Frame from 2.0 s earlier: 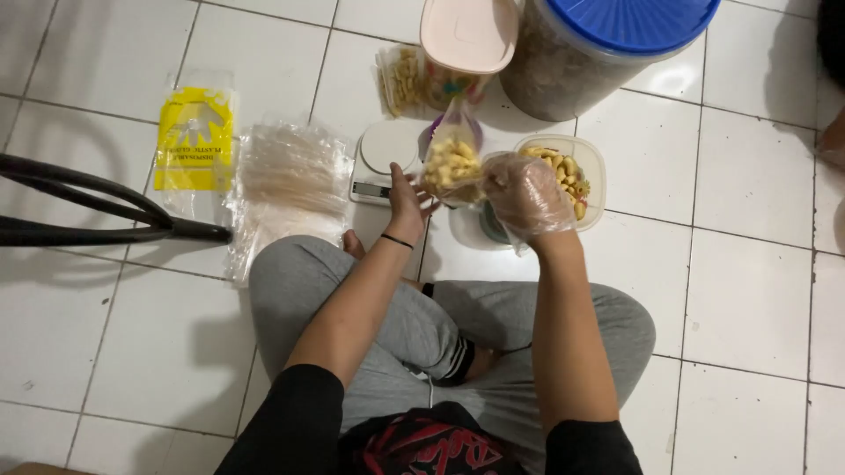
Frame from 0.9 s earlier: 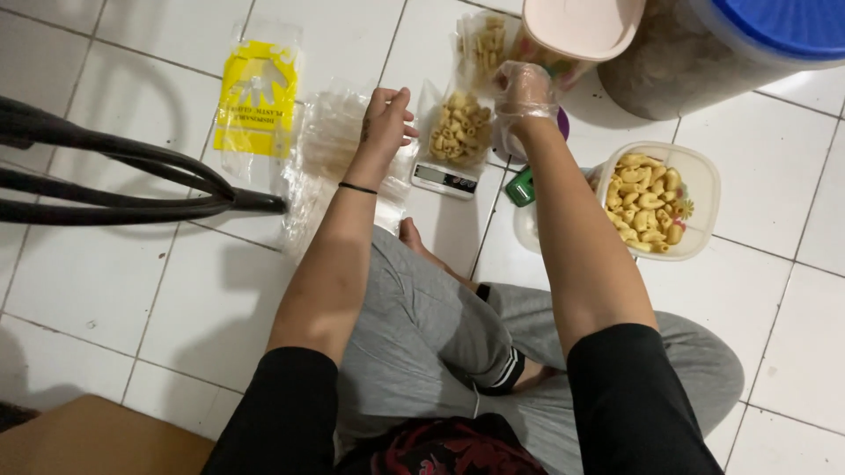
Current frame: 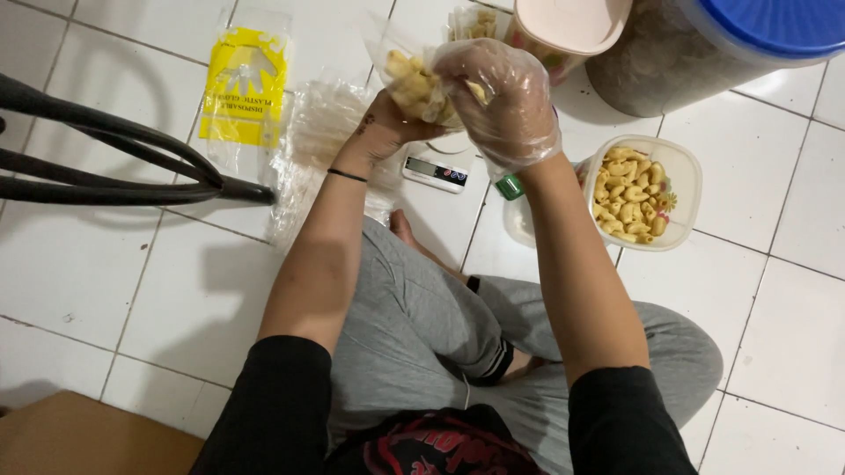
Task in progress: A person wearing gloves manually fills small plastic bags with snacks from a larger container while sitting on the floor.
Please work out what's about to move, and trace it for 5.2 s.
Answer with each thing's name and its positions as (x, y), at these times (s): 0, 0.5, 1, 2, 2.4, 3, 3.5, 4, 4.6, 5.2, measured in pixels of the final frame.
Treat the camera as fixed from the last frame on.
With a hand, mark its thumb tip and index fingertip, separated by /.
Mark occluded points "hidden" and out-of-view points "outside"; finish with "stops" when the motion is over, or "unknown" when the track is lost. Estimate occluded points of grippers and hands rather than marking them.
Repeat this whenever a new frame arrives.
clear plastic bag of yellow snacks: (417, 84) (427, 68) (433, 70) (436, 81) (439, 82) (446, 88) (449, 102) (449, 104) (453, 109) (456, 106)
left hand: (442, 134)/(439, 90) (429, 115)/(415, 68) (433, 119)/(427, 78) (436, 129)/(431, 89) (438, 131)/(432, 88) (437, 140)/(434, 99) (436, 145)/(426, 100) (423, 98)/(407, 89) (423, 103)/(416, 101) (430, 110)/(419, 103)
right hand: (441, 75)/(441, 69) (469, 190)/(461, 159) (465, 215)/(451, 171) (471, 220)/(471, 195) (485, 244)/(488, 208) (469, 207)/(468, 203) (483, 103)/(479, 103) (481, 87)/(479, 87) (495, 85)/(513, 61) (493, 90)/(494, 64)

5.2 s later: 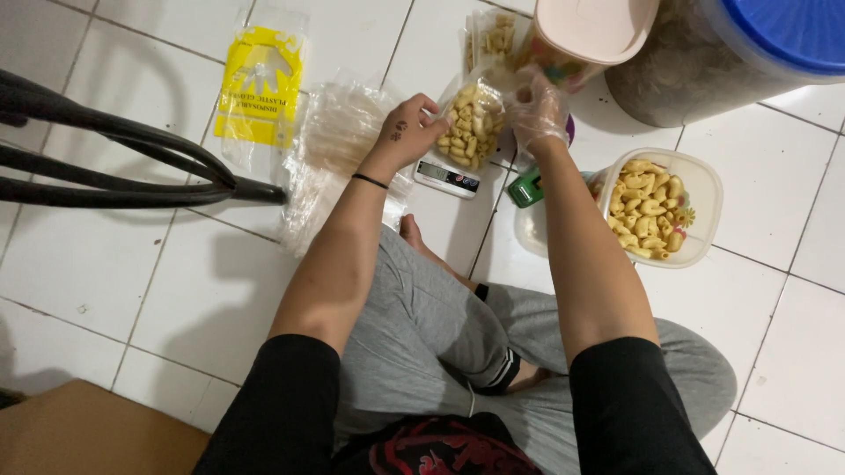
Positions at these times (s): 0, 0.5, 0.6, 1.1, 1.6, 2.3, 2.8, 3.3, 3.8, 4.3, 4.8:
clear plastic bag of yellow snacks: (473, 120) (519, 159) (529, 188) (646, 266) (647, 265) (605, 255) (508, 142) (472, 119) (472, 119) (472, 119) (470, 111)
left hand: (446, 123)/(436, 116) (486, 192)/(476, 109) (517, 229)/(529, 154) (628, 265)/(630, 227) (668, 242)/(635, 236) (622, 224)/(616, 222) (414, 95)/(416, 93) (434, 106)/(433, 108) (445, 120)/(440, 122) (456, 145)/(444, 139) (467, 153)/(454, 140)
right hand: (510, 105)/(513, 78) (534, 165)/(531, 165) (560, 194)/(558, 193) (696, 237)/(740, 221) (675, 266)/(682, 251) (671, 251)/(667, 242) (556, 122)/(543, 123) (522, 96)/(530, 86) (493, 235)/(489, 227) (484, 250)/(483, 237) (494, 191)/(497, 173)

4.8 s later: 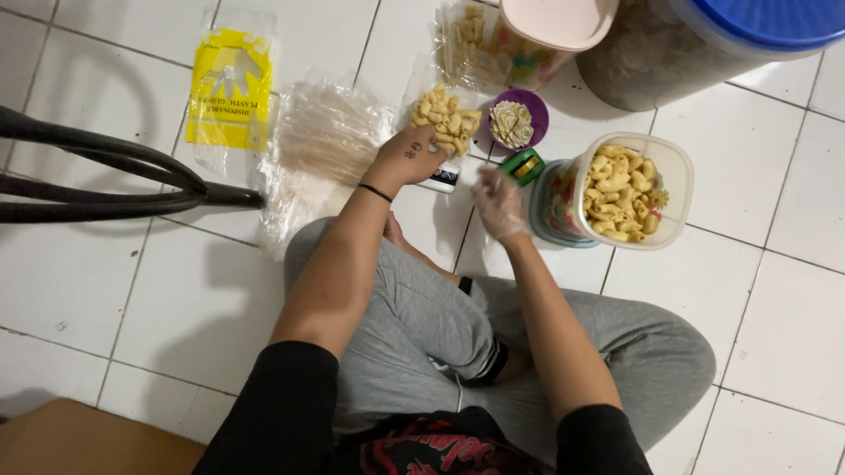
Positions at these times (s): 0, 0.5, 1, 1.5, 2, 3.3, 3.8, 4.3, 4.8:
clear plastic bag of yellow snacks: (445, 113) (438, 114) (437, 115) (464, 131) (567, 228) (643, 264) (548, 228) (469, 142) (439, 136)
left hand: (444, 153)/(432, 142) (447, 153)/(429, 145) (442, 159)/(426, 147) (461, 161)/(441, 161) (543, 242)/(552, 207) (634, 253)/(619, 243) (520, 180)/(521, 180) (424, 172)/(418, 182) (433, 171)/(419, 166)
right hand: (474, 189)/(477, 171) (482, 112)/(484, 98) (475, 108)/(468, 94) (494, 161)/(492, 140) (634, 245)/(635, 233) (665, 267)/(675, 246) (593, 222)/(588, 209) (509, 117)/(508, 122) (502, 103)/(507, 106)

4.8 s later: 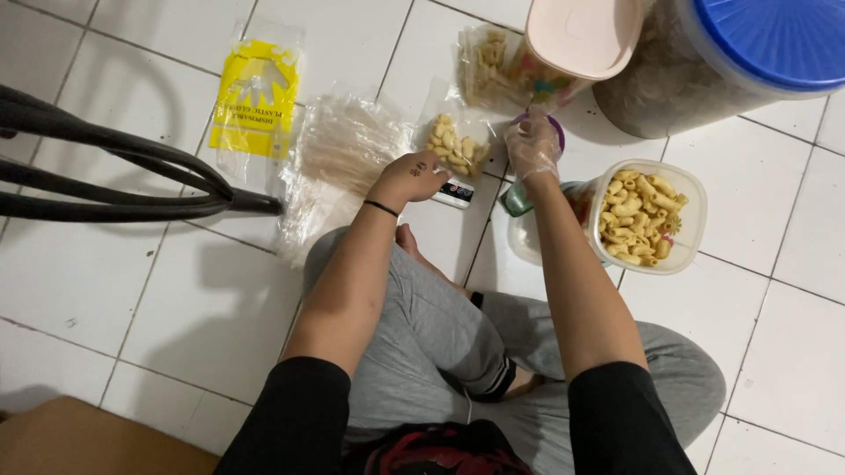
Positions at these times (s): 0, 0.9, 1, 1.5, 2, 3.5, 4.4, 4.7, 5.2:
clear plastic bag of yellow snacks: (457, 139) (457, 139) (457, 139) (457, 137) (449, 131) (639, 262) (632, 286) (623, 287) (625, 291)
left hand: (448, 173)/(433, 167) (430, 155)/(428, 161) (431, 159)/(428, 162) (445, 160)/(433, 148) (443, 163)/(430, 147) (617, 254)/(612, 245) (636, 225)/(622, 215) (648, 238)/(643, 241) (644, 244)/(631, 249)
right hand: (519, 110)/(522, 113) (492, 262)/(488, 245) (490, 261)/(488, 245) (478, 190)/(493, 173) (478, 135)/(480, 126) (660, 272)/(675, 258) (677, 292)/(679, 273) (673, 273)/(669, 269) (690, 278)/(664, 283)

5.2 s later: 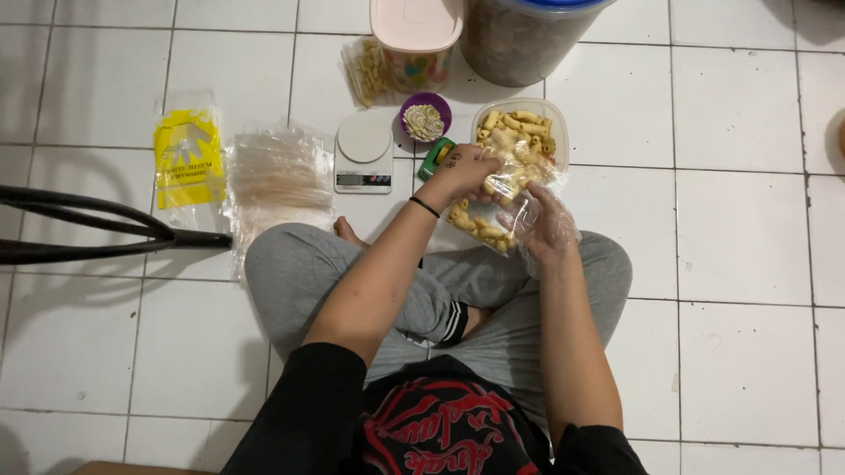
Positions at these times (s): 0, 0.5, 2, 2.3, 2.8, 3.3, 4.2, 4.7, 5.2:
clear plastic bag of yellow snacks: (494, 208) (489, 214) (437, 186) (424, 186) (418, 184) (370, 158) (356, 154) (356, 152) (348, 147)
left hand: (498, 168)/(495, 177) (498, 181)/(494, 183) (424, 175)/(434, 178) (399, 162)/(410, 171) (392, 163)/(399, 171) (337, 144)/(330, 140) (343, 153)/(338, 153) (345, 156)/(341, 154) (352, 165)/(349, 162)
right hand: (541, 181)/(529, 195) (519, 191)/(522, 196) (486, 178)/(485, 165) (456, 191)/(467, 199) (452, 178)/(456, 179) (394, 148)/(396, 140) (401, 198)/(398, 192) (404, 239)/(406, 235) (403, 222)/(401, 216)

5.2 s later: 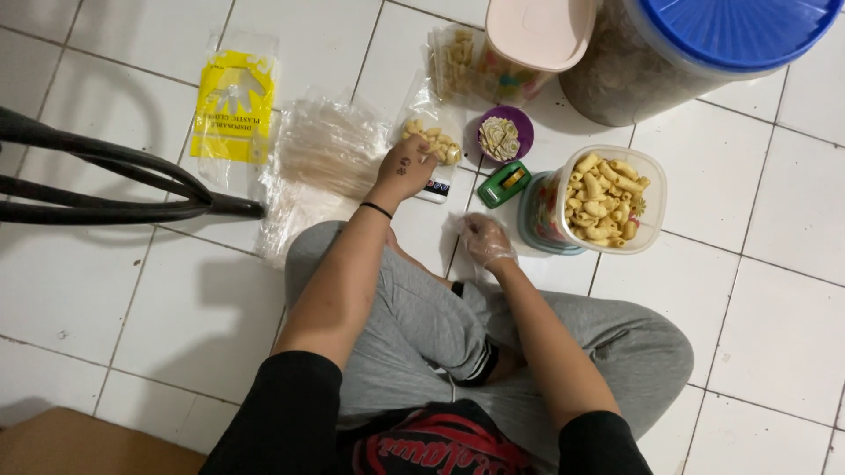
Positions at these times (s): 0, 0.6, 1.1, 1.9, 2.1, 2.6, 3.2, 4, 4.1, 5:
clear plastic bag of yellow snacks: (432, 135) (435, 128) (430, 128) (469, 163) (483, 177) (557, 235) (607, 229) (598, 224) (595, 226) (599, 241)
left hand: (433, 157)/(427, 150) (411, 127)/(413, 123) (416, 128)/(415, 128) (453, 151)/(429, 114) (469, 173)/(466, 144) (536, 243)/(539, 230) (591, 251)/(593, 227) (592, 232)/(584, 214) (596, 236)/(587, 218) (593, 213)/(589, 211)
right hand: (466, 227)/(464, 219) (478, 117)/(483, 86) (470, 112)/(470, 97) (489, 158)/(487, 167) (519, 171)/(514, 174) (628, 211)/(635, 193) (600, 258)/(619, 232) (608, 240)/(614, 235) (608, 241)/(611, 237) (627, 253)/(624, 254)

